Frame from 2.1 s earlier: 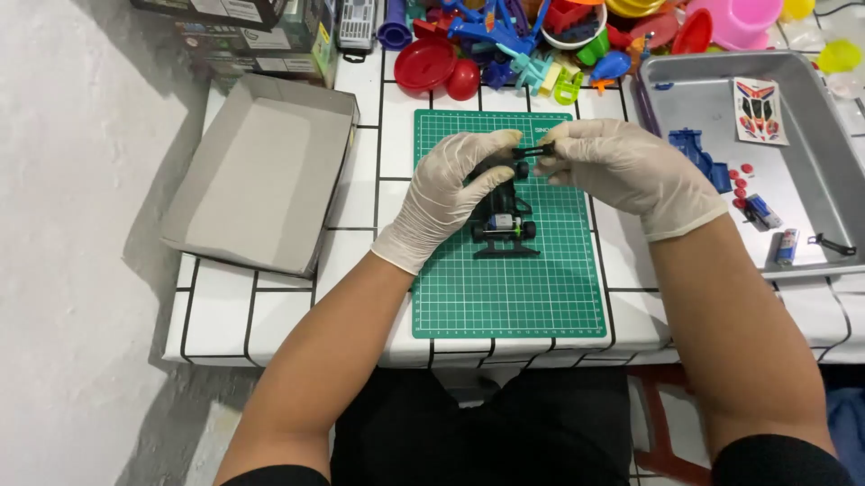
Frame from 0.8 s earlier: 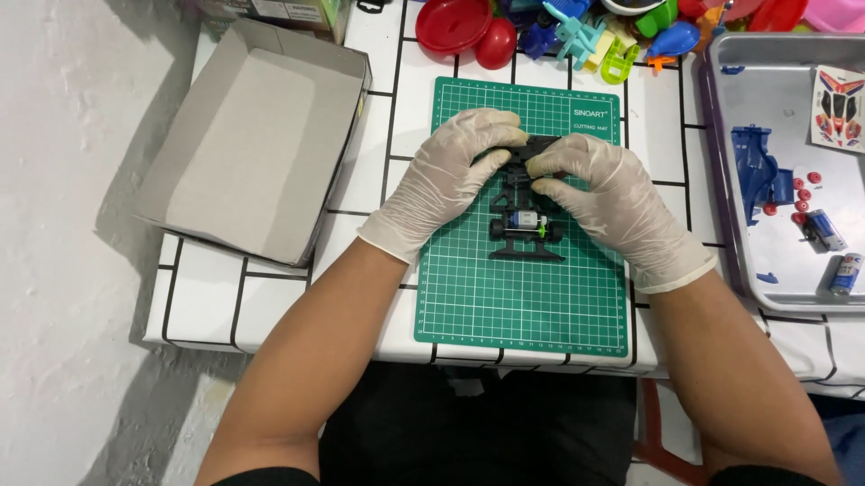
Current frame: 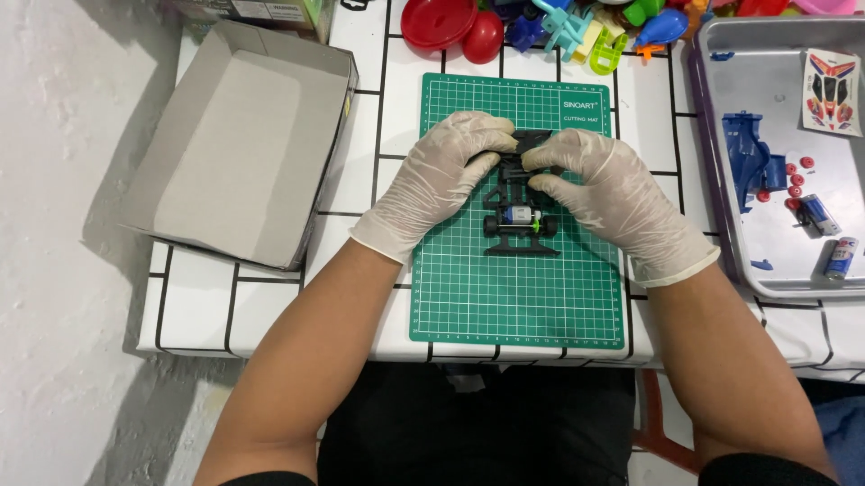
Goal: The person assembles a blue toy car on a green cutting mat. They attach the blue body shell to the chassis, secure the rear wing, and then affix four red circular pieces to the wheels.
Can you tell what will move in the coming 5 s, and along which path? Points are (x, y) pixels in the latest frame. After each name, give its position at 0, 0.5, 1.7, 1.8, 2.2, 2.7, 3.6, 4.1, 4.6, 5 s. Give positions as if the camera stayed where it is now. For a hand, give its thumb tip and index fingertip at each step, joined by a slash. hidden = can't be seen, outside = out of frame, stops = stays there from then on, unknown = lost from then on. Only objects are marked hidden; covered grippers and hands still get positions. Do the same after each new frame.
left hand: (503, 154)/(521, 146) (500, 152)/(516, 148) (513, 179)/(520, 164) (513, 179)/(519, 166) (517, 180)/(519, 166) (515, 172)/(516, 165) (512, 169)/(512, 164) (521, 158)/(526, 150) (518, 148)/(524, 125) (664, 183)/(665, 172)
right hand: (530, 177)/(519, 165) (535, 178)/(523, 164) (537, 171)/(531, 158) (536, 170)/(532, 162) (539, 175)/(538, 166) (547, 162)/(540, 148) (532, 168)/(528, 155) (582, 126)/(578, 125) (689, 87)/(683, 74) (753, 135)/(756, 124)

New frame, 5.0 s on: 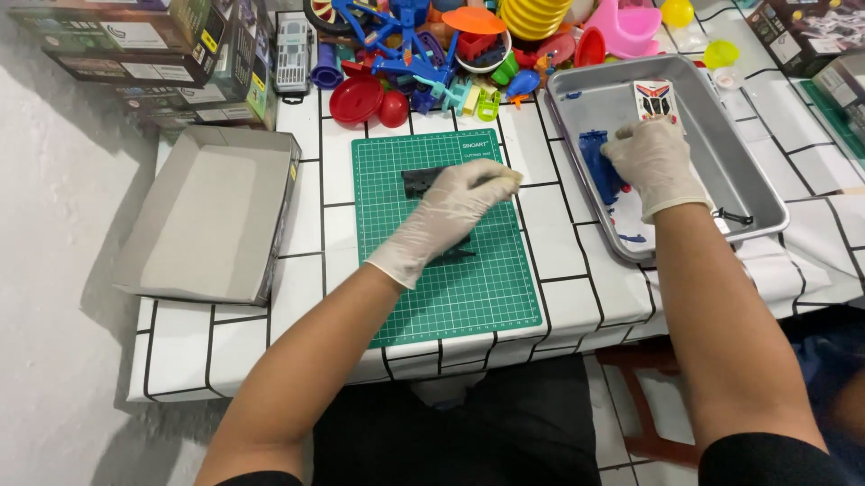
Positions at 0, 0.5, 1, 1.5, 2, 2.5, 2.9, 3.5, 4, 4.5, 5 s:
blue car body shell: (599, 165) (597, 165) (563, 173) (436, 150) (403, 143) (396, 138) (375, 131) (369, 126) (382, 134) (385, 137) (400, 145)
small blue rear wing: hidden hidden hidden hidden (606, 151) (527, 138) (455, 126) (429, 165) (433, 165) stops
left hand: (516, 181)/(520, 174) (562, 194)/(565, 198) (536, 158)/(569, 190) (433, 161)/(427, 137) (404, 161)/(405, 141) (403, 160)/(396, 140) (389, 154)/(377, 138) (398, 152)/(378, 142) (407, 162)/(388, 143) (413, 168)/(394, 149) (416, 172)/(405, 159)
right hand: (612, 145)/(614, 137) (617, 151)/(618, 150) (588, 156)/(585, 151) (624, 162)/(628, 133) (617, 158)/(607, 140) unknown

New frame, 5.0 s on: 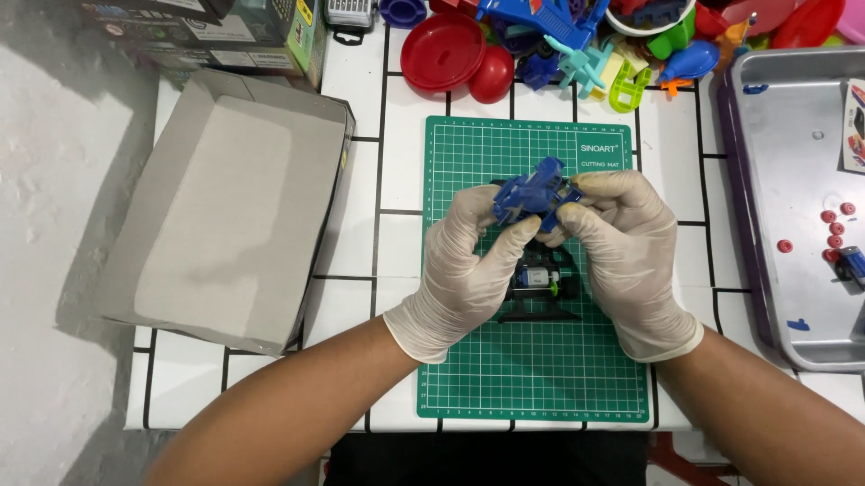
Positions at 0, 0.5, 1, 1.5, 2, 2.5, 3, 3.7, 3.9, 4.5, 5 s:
blue car body shell: (528, 192) (545, 208) (543, 203) (546, 186) (595, 214) (593, 222) (587, 237) (532, 144) (551, 150) (531, 173) (557, 196)
small blue rear wing: (558, 209) (559, 223) (560, 219) (565, 207) (547, 235) (543, 237) (540, 235) (540, 216) (552, 224) (541, 242) (527, 230)
left hand: (533, 219)/(520, 200) (543, 228)/(530, 215) (539, 228)/(528, 217) (541, 214)/(531, 201) (576, 259)/(576, 209) (564, 243)/(572, 220) (561, 238)/(568, 224) (537, 220)/(521, 200) (553, 234)/(536, 206) (524, 211)/(512, 164) (547, 236)/(539, 206)
right hand: (562, 207)/(577, 183) (559, 212)/(571, 192) (562, 213)/(571, 195) (565, 201)/(579, 175) (566, 232)/(592, 185) (558, 244)/(586, 207) (555, 239)/(587, 216) (537, 249)/(609, 150) (543, 236)/(570, 194) (532, 242)/(555, 214) (532, 251)/(572, 209)

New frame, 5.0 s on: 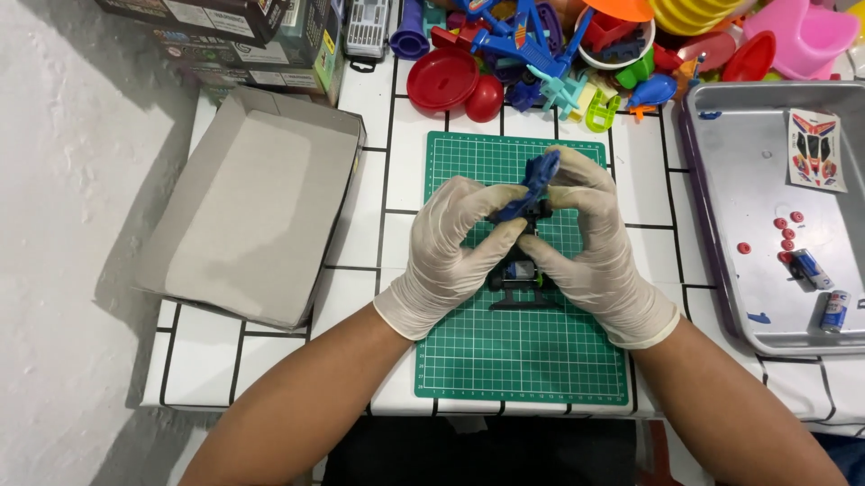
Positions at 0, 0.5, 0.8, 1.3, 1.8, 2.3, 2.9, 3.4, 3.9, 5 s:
black toy car chassis: (519, 261) (519, 261) (519, 261) (513, 247) (511, 253) (506, 256) (507, 257) (507, 253) (514, 243) (524, 242)
blue car body shell: (535, 184) (518, 170) (545, 157) (557, 203) (536, 217) (521, 232) (522, 233) (520, 229) stops
small blue rear wing: (511, 213) (534, 230) (572, 194) (593, 215) (561, 236) (544, 270) (545, 271) (538, 266) (529, 268) (538, 265)
left hand: (528, 218)/(520, 190) (520, 192)/(511, 161) (495, 175)/(505, 166) (506, 212)/(501, 169) (507, 212)/(504, 172) (503, 210)/(502, 175) (500, 211)/(510, 177) (495, 207)/(510, 177) (517, 217)/(509, 169) (522, 213)/(511, 170)
right hand: (516, 233)/(548, 196) (515, 236)/(523, 177) (558, 208)/(562, 167) (604, 229)/(578, 189) (579, 244)/(546, 212) (543, 287)/(523, 248) (548, 286)/(525, 252) (543, 284)/(522, 228) (537, 285)/(516, 224) (552, 273)/(526, 247)

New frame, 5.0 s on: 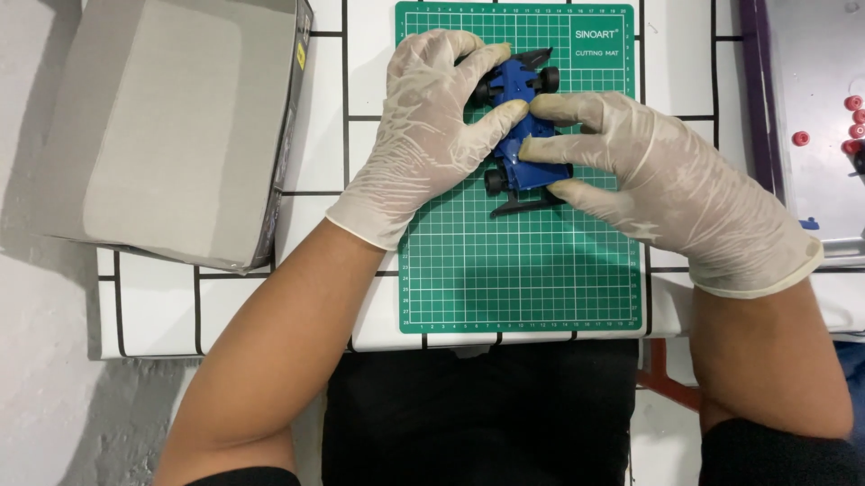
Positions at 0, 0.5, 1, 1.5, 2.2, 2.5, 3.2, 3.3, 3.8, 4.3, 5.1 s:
black toy car chassis: (520, 140) (522, 140) (514, 90) (519, 89) (471, 84) (474, 91) (477, 87) (471, 76) (469, 116) stops
blue car body shell: (522, 124) (523, 128) (516, 99) (505, 118) (482, 105) (487, 106) (487, 101) (482, 88) (467, 96) stops
small blue rear wing: (541, 174) (539, 175) (514, 178) (506, 174) (495, 170) (494, 173) (488, 178) (487, 173) (485, 145) (485, 138) (480, 137)
left hand: (521, 107)/(506, 48) (522, 108)/(501, 39) (545, 115)/outside (546, 127)/(524, 36) (502, 102)/(460, 10) (504, 102)/(468, 14) (514, 99)/(476, 19) (513, 88)/(472, 13) (483, 49)/(472, 50) (481, 49)/(474, 49) (481, 51)/(466, 52)
right hand: (558, 182)/(525, 150) (556, 189)/(552, 102) (509, 153)/(536, 97) (492, 164)/(531, 70) (484, 164)/(498, 122) (493, 169)/(507, 138) (502, 173)/(502, 165) (497, 173)/(498, 161) (504, 155)/(497, 104) (504, 141)/(490, 108) (498, 141)/(486, 112)

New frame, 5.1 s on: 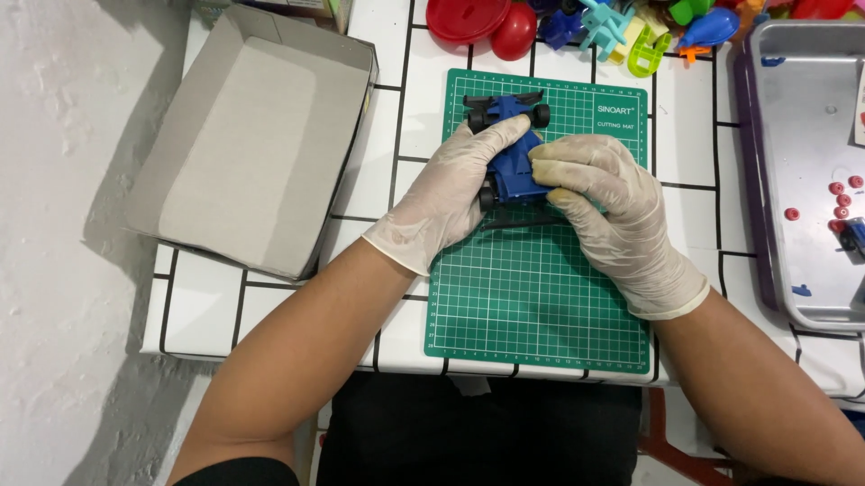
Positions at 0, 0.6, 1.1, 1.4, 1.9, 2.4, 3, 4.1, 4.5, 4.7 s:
black toy car chassis: (514, 163) (514, 162) (514, 164) (514, 164) (517, 155) (516, 164) (558, 186) (610, 186) (608, 178) (603, 176)
blue car body shell: (514, 150) (514, 150) (514, 152) (514, 152) (518, 141) (512, 152) (554, 153) (617, 149) (616, 140) (610, 138)
small blue rear wing: (522, 186) (522, 185) (521, 187) (521, 187) (518, 184) (519, 186) (562, 191) (620, 139) (620, 131) (614, 129)
left hand: (529, 116)/(511, 115) (536, 120)/(514, 113) (537, 123)/(515, 114) (539, 124)/(516, 115) (539, 117)/(526, 104) (530, 123)/(521, 115) (514, 101)/(546, 117) (592, 222)/(594, 138) (596, 212)/(599, 138) (593, 206)/(593, 146)
right hand: (541, 191)/(532, 166) (543, 190)/(533, 166) (540, 191)/(532, 167) (540, 191)/(532, 167) (620, 163)/(598, 121) (516, 205)/(520, 147) (539, 196)/(559, 154) (592, 204)/(597, 151) (587, 197)/(589, 139) (583, 194)/(585, 136)

